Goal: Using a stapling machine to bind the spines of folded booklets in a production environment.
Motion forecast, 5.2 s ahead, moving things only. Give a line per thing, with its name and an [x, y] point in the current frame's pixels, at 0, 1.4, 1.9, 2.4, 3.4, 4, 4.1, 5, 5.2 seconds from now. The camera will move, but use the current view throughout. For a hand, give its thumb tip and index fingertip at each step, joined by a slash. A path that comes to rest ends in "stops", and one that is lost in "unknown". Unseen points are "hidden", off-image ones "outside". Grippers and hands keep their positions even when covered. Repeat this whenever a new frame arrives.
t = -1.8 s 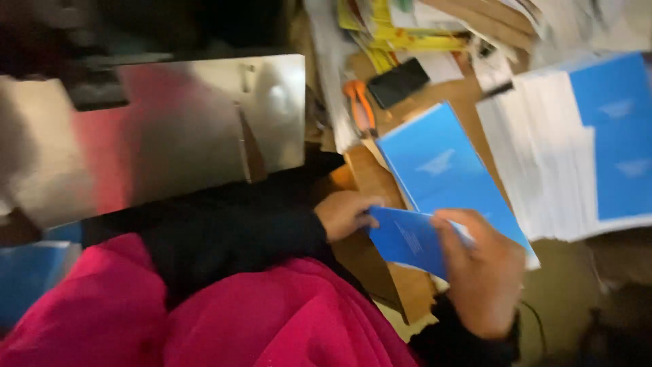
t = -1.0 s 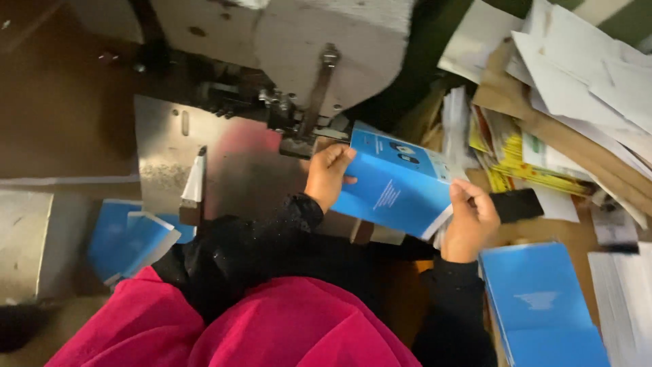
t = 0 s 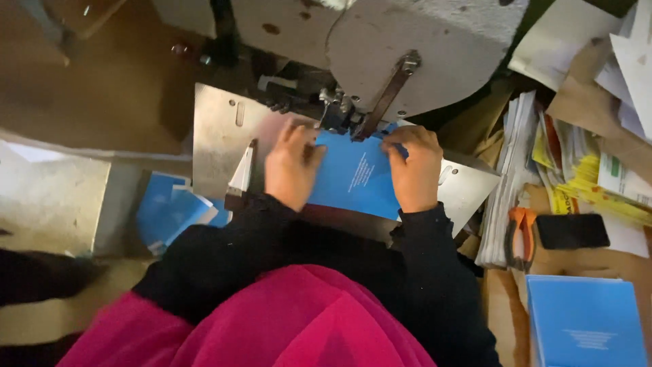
blue folded booklet: [357, 173] [351, 246] stops
blue folded booklet: hidden outside outside outside outside [507, 188] [446, 207] [351, 178] [356, 177]
left hand: [314, 141]/[309, 135] [560, 361]/[594, 364] outside outside [498, 334]/[495, 328] [426, 180]/[427, 188] [397, 172]/[398, 180] [308, 145]/[305, 139] [321, 153]/[311, 139]
right hand: [386, 141]/[386, 144] outside outside outside outside [552, 242]/[578, 254] [514, 215]/[546, 222] [379, 147]/[383, 144] [377, 156]/[384, 144]

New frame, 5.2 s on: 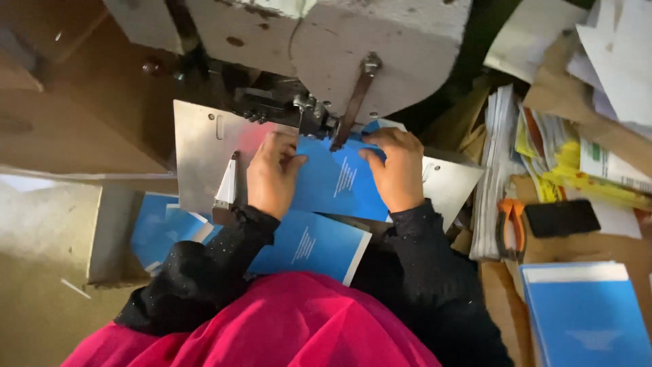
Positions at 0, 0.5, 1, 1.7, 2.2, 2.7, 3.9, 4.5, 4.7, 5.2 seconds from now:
blue folded booklet: [341, 175] [317, 216] [314, 239] stops
blue folded booklet: [583, 320] [583, 320] [583, 320] [641, 348] outside outside [406, 183] [298, 166] [330, 175] [333, 180]
left hand: [303, 154]/[292, 141] [259, 241]/[250, 242] [511, 307]/[539, 316] [590, 303]/[634, 286] outside/[642, 365] [529, 360]/[531, 349] [351, 169]/[353, 173] [239, 126]/[230, 128] [288, 148]/[278, 142] [293, 199]/[282, 198]
right hand: [358, 153]/[364, 141] [360, 223]/[350, 222] [520, 353]/[537, 335] outside outside outside [461, 186]/[484, 191] [357, 143]/[363, 143] [358, 144]/[361, 141] [353, 194]/[356, 148]

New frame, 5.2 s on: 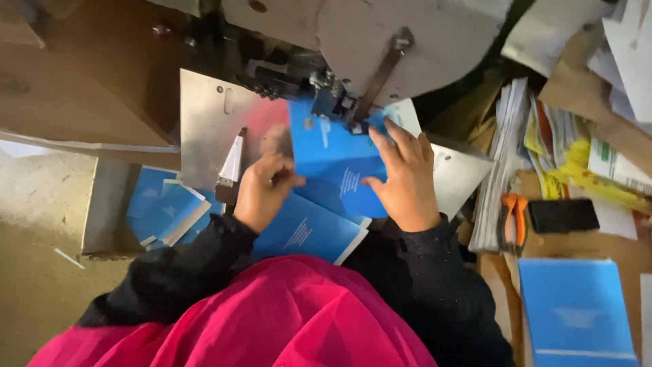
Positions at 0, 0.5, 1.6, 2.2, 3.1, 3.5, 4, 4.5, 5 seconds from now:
blue folded booklet: [344, 163] [308, 218] [343, 248] stops
blue folded booklet: outside outside outside outside outside [532, 291] [460, 200] [305, 153] [351, 168]
left hand: [305, 179]/[294, 178] [387, 286]/[391, 290] outside outside [538, 357]/[542, 365] [437, 253]/[423, 237] [404, 158]/[404, 167] [247, 106]/[251, 112] [306, 136]/[305, 129]
right hand: [365, 178]/[373, 131] [354, 250]/[360, 218] outside outside outside [587, 326]/[586, 332] [526, 209]/[548, 221] [374, 138]/[381, 137] [374, 134]/[379, 131]

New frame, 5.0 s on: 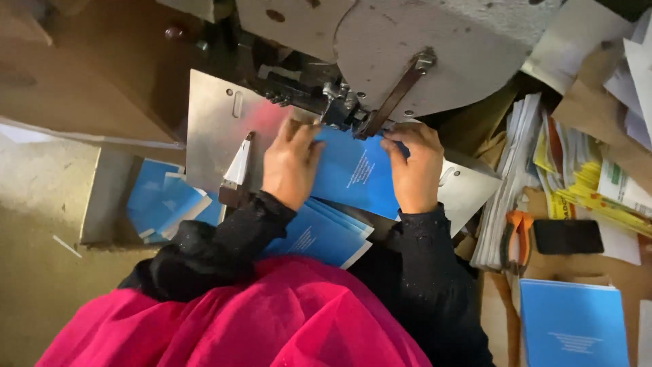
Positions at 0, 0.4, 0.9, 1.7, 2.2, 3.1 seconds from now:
blue folded booklet: [357, 171] [353, 170] [315, 224] [361, 244] stops
blue folded booklet: [575, 326] [575, 326] [575, 326] [577, 348] outside outside
left hand: [314, 137]/[313, 129] [315, 165]/[303, 161] [296, 298]/[290, 300] [548, 308]/[583, 299] outside outside
right hand: [381, 139]/[387, 136] [378, 170]/[388, 144] [374, 250]/[378, 224] outside outside outside

